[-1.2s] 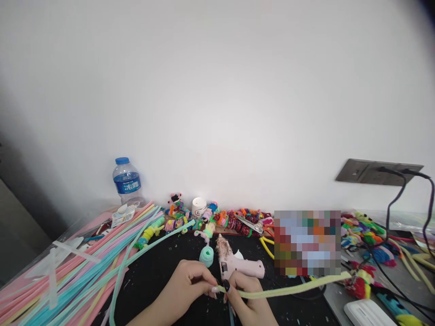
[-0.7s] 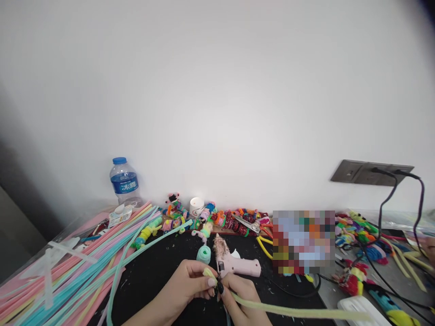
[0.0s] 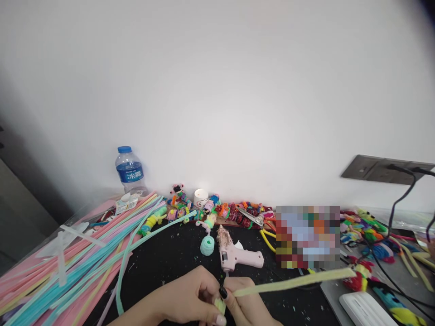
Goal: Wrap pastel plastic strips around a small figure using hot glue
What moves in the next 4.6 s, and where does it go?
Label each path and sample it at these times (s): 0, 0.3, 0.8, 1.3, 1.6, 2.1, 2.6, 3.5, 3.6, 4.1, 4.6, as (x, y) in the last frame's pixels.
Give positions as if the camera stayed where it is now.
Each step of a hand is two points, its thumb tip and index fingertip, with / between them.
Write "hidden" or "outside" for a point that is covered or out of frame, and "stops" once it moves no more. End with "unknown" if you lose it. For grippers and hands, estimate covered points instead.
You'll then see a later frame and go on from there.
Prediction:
pale yellow pipe cleaner strip: (280, 285) (262, 267) (266, 271) (264, 259) (264, 261) (265, 260) (274, 271) (278, 276) (281, 280) (272, 296) (275, 296)
left hand: (226, 322)/(216, 322) (227, 287)/(219, 301) (223, 279)/(213, 298) (225, 280)/(217, 299) (223, 282)/(221, 294) (221, 280)/(221, 287) (222, 279)/(224, 289) (224, 285)/(217, 294) (223, 279)/(216, 287) (221, 274)/(223, 274) (220, 279)/(220, 272)
right hand: (222, 288)/(228, 309) (232, 268)/(233, 293) (225, 275)/(226, 297) (226, 274)/(227, 296) (228, 271)/(231, 291) (228, 271)/(230, 292) (230, 271)/(240, 291) (229, 271)/(234, 293) stops

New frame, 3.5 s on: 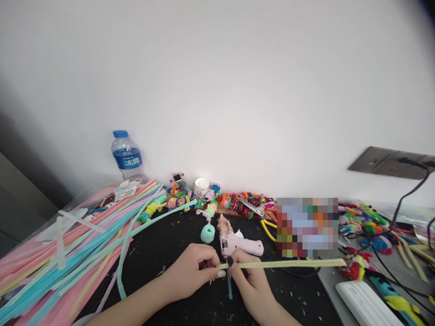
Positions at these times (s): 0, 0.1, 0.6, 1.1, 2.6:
pale yellow pipe cleaner strip: (279, 264) (282, 269) (272, 284) (276, 284) (256, 279)
left hand: (224, 272)/(217, 279) (224, 266)/(217, 273) (221, 261)/(223, 261) (221, 266)/(220, 259) (221, 256)/(222, 245)

